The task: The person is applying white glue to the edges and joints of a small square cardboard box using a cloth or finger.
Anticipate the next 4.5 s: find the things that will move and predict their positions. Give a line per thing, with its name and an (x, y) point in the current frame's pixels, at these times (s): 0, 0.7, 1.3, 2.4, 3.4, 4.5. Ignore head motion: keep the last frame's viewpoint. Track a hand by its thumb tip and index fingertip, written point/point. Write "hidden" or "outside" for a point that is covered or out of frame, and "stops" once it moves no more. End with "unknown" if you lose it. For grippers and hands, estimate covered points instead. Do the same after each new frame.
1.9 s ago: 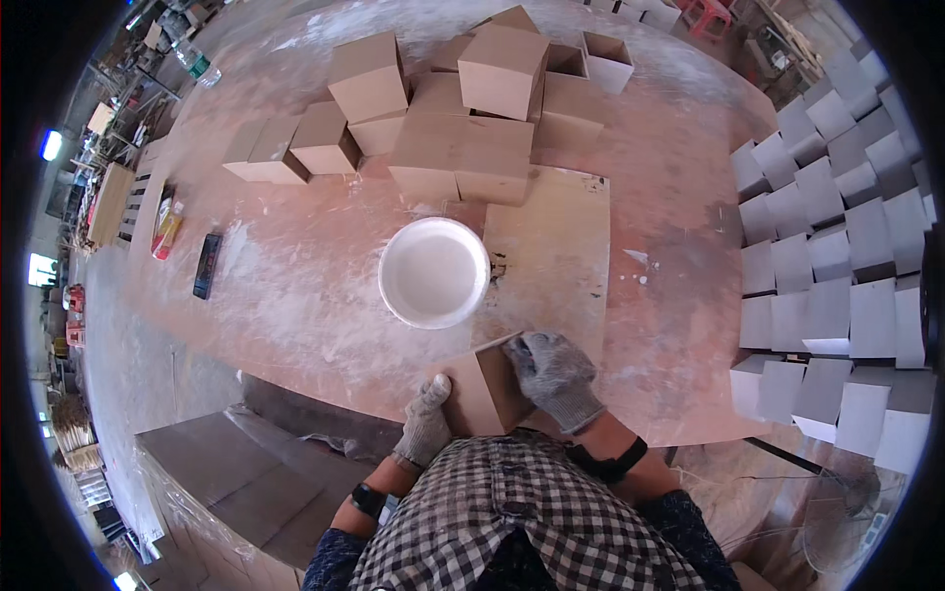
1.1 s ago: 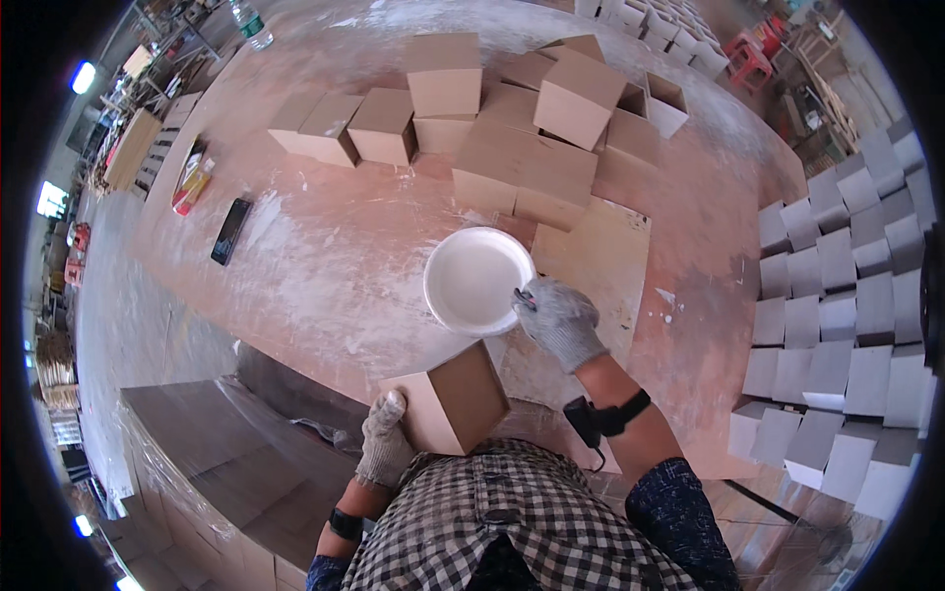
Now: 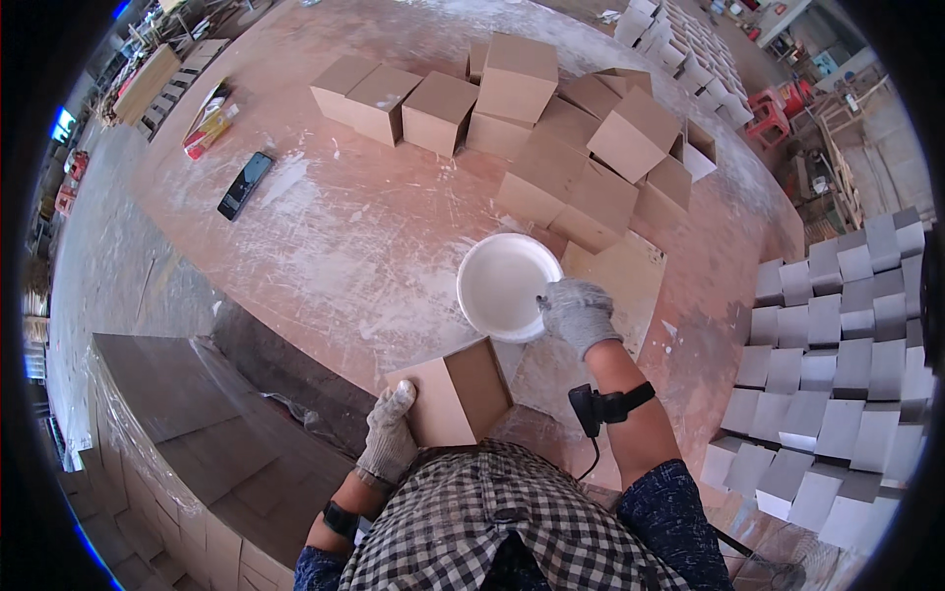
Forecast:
brown cardboard box: (452, 394) (519, 394) (526, 401) (525, 395) (514, 391) (528, 396)
small dark glue applicator: (542, 301) (578, 400) (560, 428) (574, 392) (516, 417) (574, 398)
left hand: (406, 384)/(420, 378) (480, 373)/(497, 369) (488, 383)/(497, 373) (491, 376)/(500, 370) (483, 368)/(507, 366) (495, 371)/(512, 364)
right hand: (544, 303)/(553, 302) (578, 405)/(584, 400) (561, 428)/(572, 426) (571, 390)/(579, 393) (519, 421)/(531, 417) (573, 402)/(583, 402)

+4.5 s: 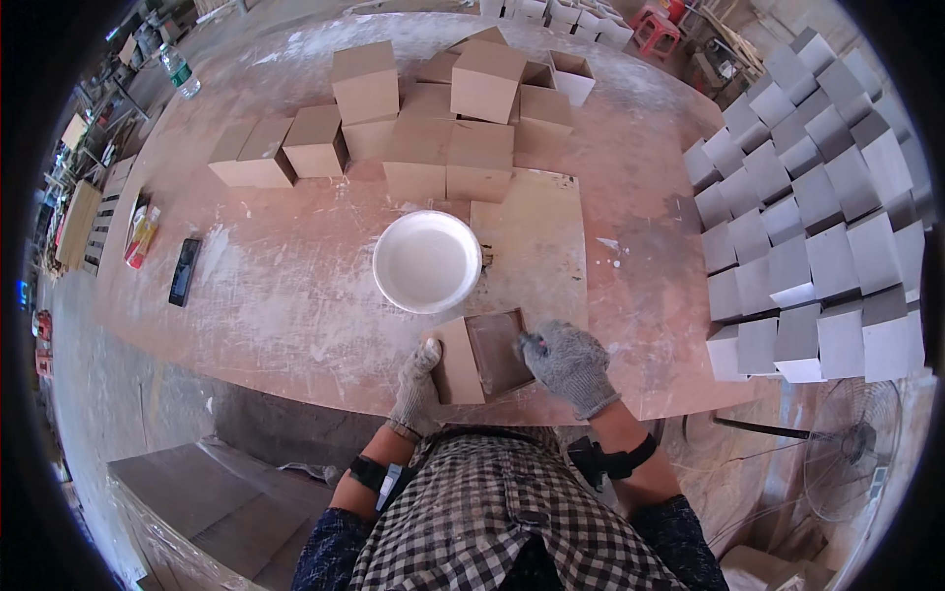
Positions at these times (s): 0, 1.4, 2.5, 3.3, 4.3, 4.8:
small dark glue applicator: (529, 341) (539, 365) (490, 397) (534, 352) (492, 382) (501, 386)
right hand: (527, 345)/(541, 343) (547, 377)/(550, 364) (486, 402)/(483, 385) (530, 359)/(526, 344) (486, 393)/(481, 379) (503, 393)/(496, 377)

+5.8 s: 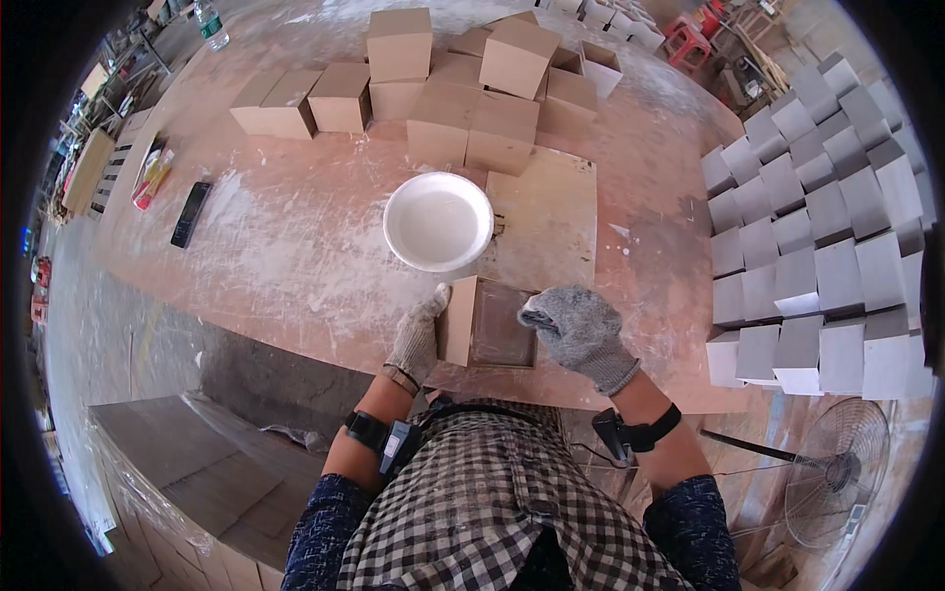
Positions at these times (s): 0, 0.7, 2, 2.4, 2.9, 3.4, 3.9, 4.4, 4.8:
small dark glue applicator: (536, 318) hidden hidden hidden (503, 318) (514, 345) (525, 373) hidden hidden
left hand: (441, 287)/(458, 292) (467, 287)/(475, 289) (478, 308)/(479, 298) (466, 314)/(471, 301) (460, 313)/(473, 303) (468, 308)/(476, 303) (461, 301)/(473, 301) stops
right hand: (537, 324)/(535, 304) (539, 364)/(539, 355) (513, 349)/(527, 353) (543, 305)/(543, 302) (497, 320)/(500, 306) (508, 396)/(500, 386) (518, 379)/(509, 359) (494, 394)/(483, 378) (526, 393)/(519, 385)

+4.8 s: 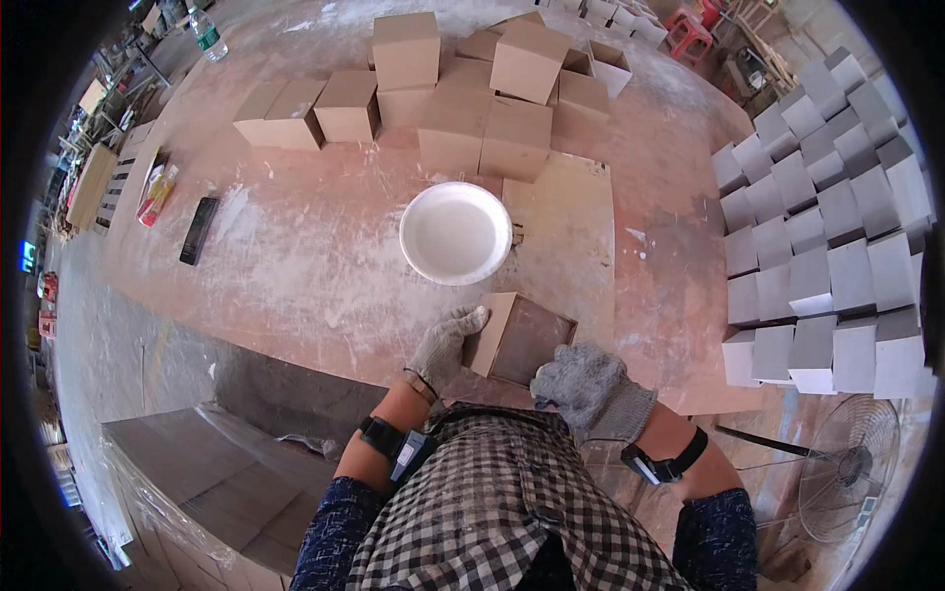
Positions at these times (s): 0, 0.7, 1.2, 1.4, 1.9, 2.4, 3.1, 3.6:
small dark glue applicator: hidden (567, 400) (581, 330) (544, 361) (548, 366) (550, 370) (557, 338) (561, 315)
left hand: (482, 309)/(494, 312) (500, 309)/(506, 310) (502, 309)/(507, 312) (501, 310)/(508, 314) (505, 315)/(509, 314) (502, 318)/(511, 318) (472, 318)/(491, 317) (480, 319)/(495, 322)
right hand: (550, 404)/(543, 397) (562, 401)/(560, 394) (570, 334)/(575, 329) (547, 358)/(548, 349) (554, 368)/(556, 354) (550, 373)/(550, 359) (612, 348)/(628, 344) (554, 313)/(567, 317)

